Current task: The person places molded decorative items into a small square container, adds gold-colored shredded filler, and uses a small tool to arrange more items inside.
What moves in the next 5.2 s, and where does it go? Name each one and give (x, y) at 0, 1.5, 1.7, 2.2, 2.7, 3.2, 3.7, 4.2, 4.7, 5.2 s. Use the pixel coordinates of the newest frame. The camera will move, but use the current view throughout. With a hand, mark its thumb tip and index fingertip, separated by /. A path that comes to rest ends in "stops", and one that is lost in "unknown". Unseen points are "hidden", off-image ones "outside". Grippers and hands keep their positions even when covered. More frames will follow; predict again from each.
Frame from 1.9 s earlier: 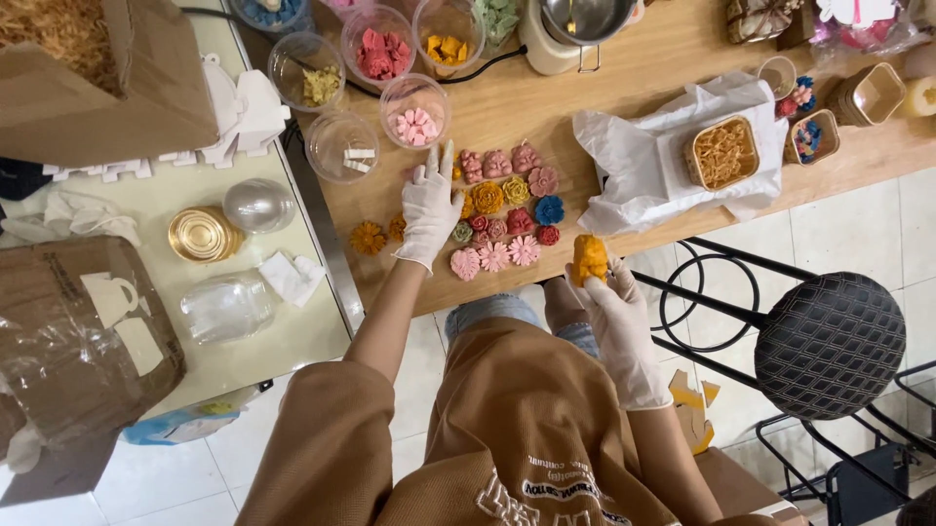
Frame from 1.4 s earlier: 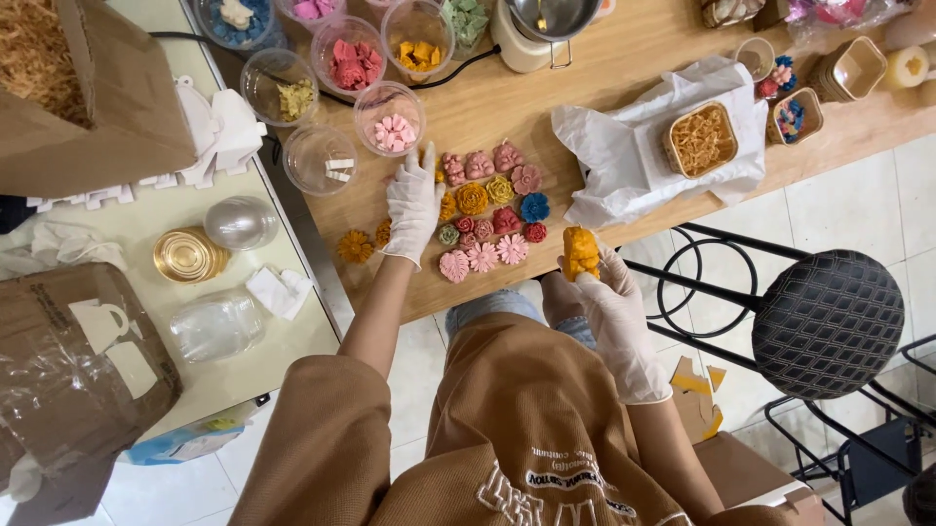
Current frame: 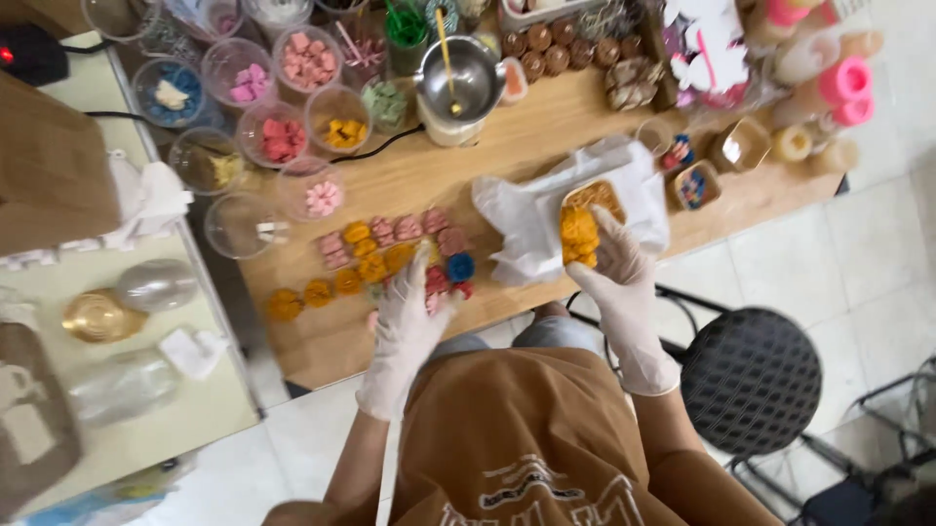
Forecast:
orange bear-shaped candle: (579, 235) (616, 197) (609, 195) stops
square container with gold shredded filler: (595, 205) (580, 217) (586, 215) (576, 218) stops
dried white flower sprig: hidden hidden hidden hidden hidden outside (500, 76) (500, 93) (506, 104) (537, 211)
dried white flower sprig: hidden hidden hidden hidden hidden hidden hidden hidden outside (594, 129)
left hand: (457, 301)/(421, 247) (614, 242)/(584, 156) (621, 241)/(578, 151) (587, 142)/(559, 95) (560, 97)/(513, 62) outside (504, 92)/(492, 83) (500, 107)/(485, 97) (506, 115)/(497, 114) (540, 227)/(531, 221)
right hand: (571, 269)/(592, 214) (625, 213)/(651, 165) (642, 216)/(675, 157) outside outside outside outside outside outside (602, 121)/(599, 120)

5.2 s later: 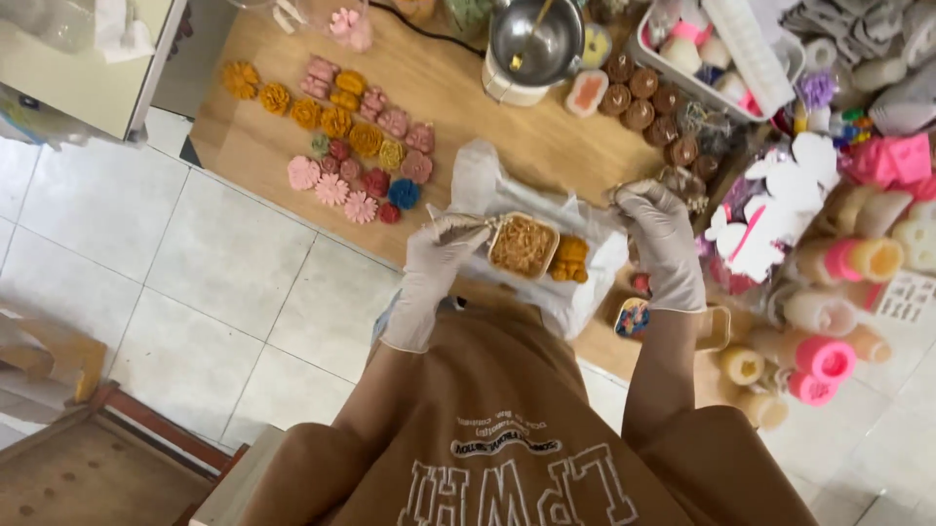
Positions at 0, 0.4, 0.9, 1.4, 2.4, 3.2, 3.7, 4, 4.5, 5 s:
dried white flower sprig: (494, 221) (490, 261) (489, 275) (487, 278) (482, 275) (487, 267) (488, 267) (488, 268) hidden hidden
dried white flower sprig: (613, 203) (598, 288) (581, 301) (578, 306) (536, 289) (519, 288) (511, 281) (516, 286) stops
left hand: (483, 235)/(482, 224) (486, 271)/(477, 263) (478, 291)/(473, 280) (489, 295)/(474, 298) (485, 292)/(481, 248) (490, 282)/(483, 237) (491, 281)/(486, 241) (494, 282)/(496, 242) (502, 257)/(516, 247) (496, 262)/(516, 248)
right hand: (624, 202)/(624, 200) (620, 293)/(616, 291) (599, 310)/(598, 309) (591, 312)/(591, 312) (536, 299)/(545, 287) (529, 298)/(529, 286) (515, 286)/(527, 262) (524, 296)/(540, 268) (532, 298)/(545, 277) (529, 296)/(545, 267)

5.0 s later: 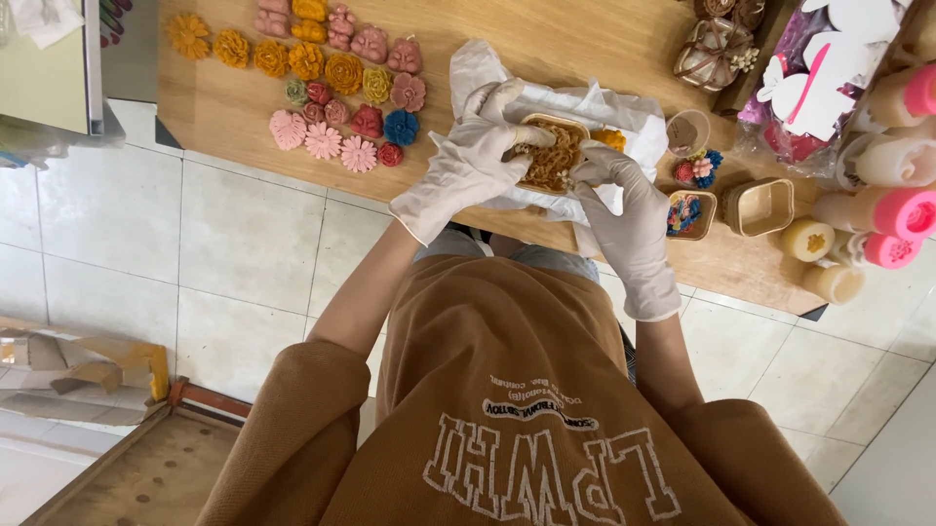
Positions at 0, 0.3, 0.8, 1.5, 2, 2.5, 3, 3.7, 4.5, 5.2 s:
dried white flower sprig: (566, 180) (563, 180) (544, 176) (545, 180) (540, 177) (549, 178) (545, 177) (578, 192) (559, 185) (552, 178)
left hand: (525, 164)/(545, 143) (524, 165)/(546, 142) (524, 163)/(548, 143) (516, 149)/(534, 129) (509, 167)/(519, 143) (534, 146)/(553, 135) (531, 155)/(548, 135) (539, 157)/(550, 133) (539, 183)/(549, 139) (534, 201)/(546, 141)
right hand: (576, 188)/(588, 148) (574, 190)/(585, 148) (558, 181)/(563, 154) (561, 194)/(573, 160) (546, 193)/(547, 177) (566, 191)/(570, 169) (554, 191)/(556, 172) (587, 200)/(593, 187) (572, 186)/(580, 175) (560, 178)/(567, 166)

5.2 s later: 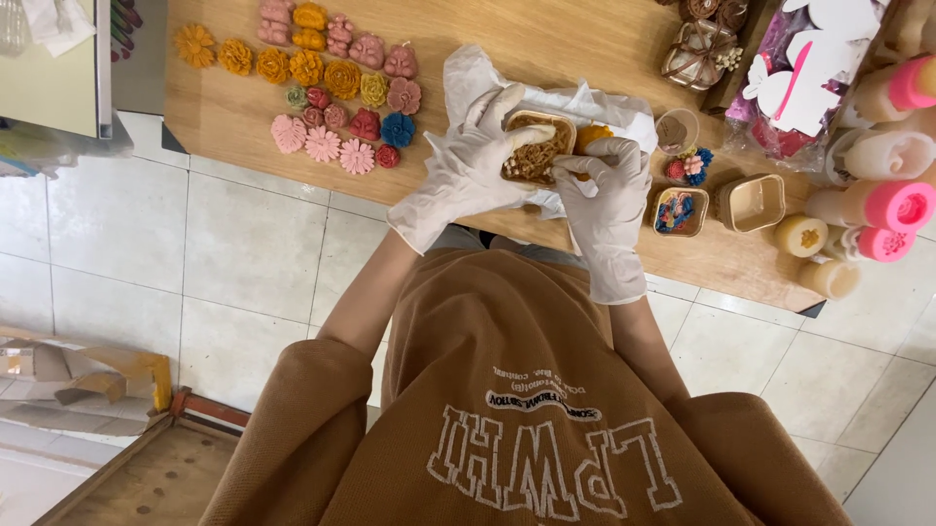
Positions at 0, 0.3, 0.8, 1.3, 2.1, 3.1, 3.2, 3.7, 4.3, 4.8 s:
square container with gold shredded filler: (537, 148) (537, 148) (539, 149) (542, 152) (549, 150) (546, 140) (545, 140) (560, 131) (552, 146) (534, 142)
dried white flower sprig: (513, 167) (513, 167) (513, 167) (513, 167) hidden hidden hidden hidden hidden (510, 132)
dried white flower sprig: (550, 174) (550, 173) (570, 179) (578, 182) (627, 171) (654, 177) (656, 178) (657, 180) (637, 174) (602, 133)
left hand: (532, 198)/(543, 139) (533, 200)/(539, 134) (513, 190)/(537, 148) (528, 197)/(545, 136) (572, 214)/(578, 176) (558, 172)/(555, 160) (554, 172)/(556, 160) (581, 161)/(567, 162) (571, 174)/(563, 132) (560, 162)/(496, 111)
right hand: (557, 174)/(564, 162) (557, 174)/(563, 161) (584, 184)/(588, 171) (594, 184)/(596, 172) (640, 174)/(639, 166) (668, 185)/(663, 177) (670, 185)/(665, 177) (669, 187)/(664, 178) (653, 173)/(650, 165) (611, 138)/(618, 118)

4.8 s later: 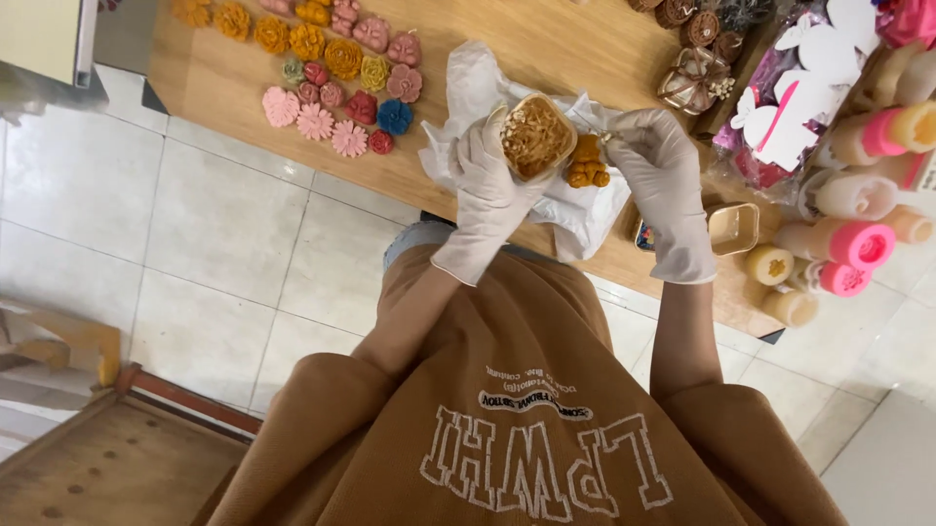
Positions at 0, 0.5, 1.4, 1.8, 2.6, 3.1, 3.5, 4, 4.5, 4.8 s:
dried white flower sprig: (603, 137) (582, 107) (570, 119) (569, 119) (556, 124) stops
left hand: (558, 162)/(502, 103) (554, 221)/(508, 97) (548, 177)/(510, 97) (537, 198)/(543, 160) (541, 169)/(524, 162) (535, 168)/(523, 161) (538, 171)/(527, 162) (536, 172)/(527, 163) (542, 178)/(526, 161) (541, 181)/(528, 166)
right hand: (610, 143)/(620, 125) (598, 113)/(592, 96) (579, 124)/(581, 110) (579, 124)/(580, 108) (573, 132)/(576, 115) (577, 129)/(582, 112) (568, 136)/(569, 119) (554, 133)/(566, 113) (575, 132)/(589, 103) (560, 143)/(574, 111)

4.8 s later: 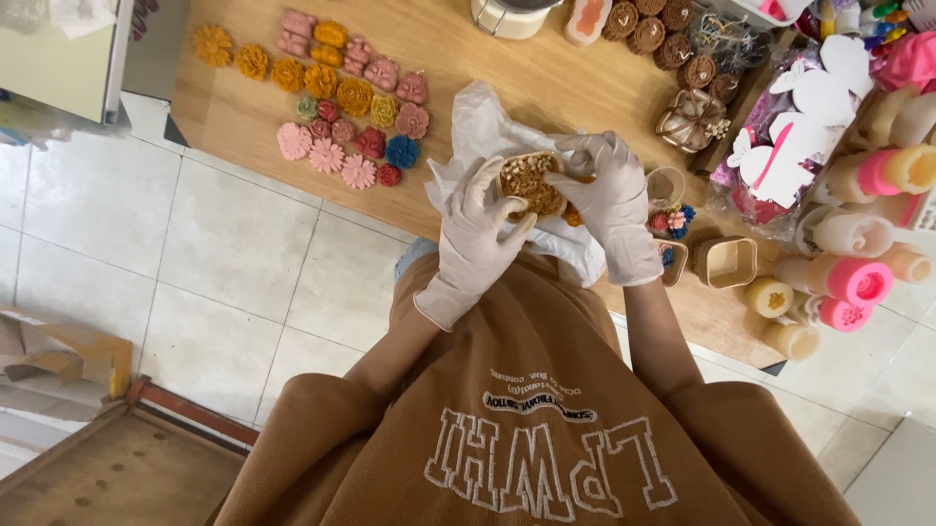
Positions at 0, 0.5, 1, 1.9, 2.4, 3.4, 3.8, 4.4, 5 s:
square container with gold shredded filler: (531, 186) (529, 194) (530, 195) (533, 199) (554, 205) stops
dried white flower sprig: hidden hidden hidden hidden hidden (615, 48) (560, 64) (543, 18) outside
left hand: (531, 217)/(517, 203) (528, 243)/(498, 154) (530, 243)/(491, 158) (514, 223)/(482, 169) (533, 137)/(482, 67) (620, 91)/(611, 17) (554, 91)/(551, 47) (554, 38)/outside outside
right hand: (550, 180)/(563, 150) (557, 224)/(588, 182) (530, 208)/(575, 147) (577, 198)/(596, 148) outside (643, 45)/(631, 48) (698, 21)/(689, 19) outside outside

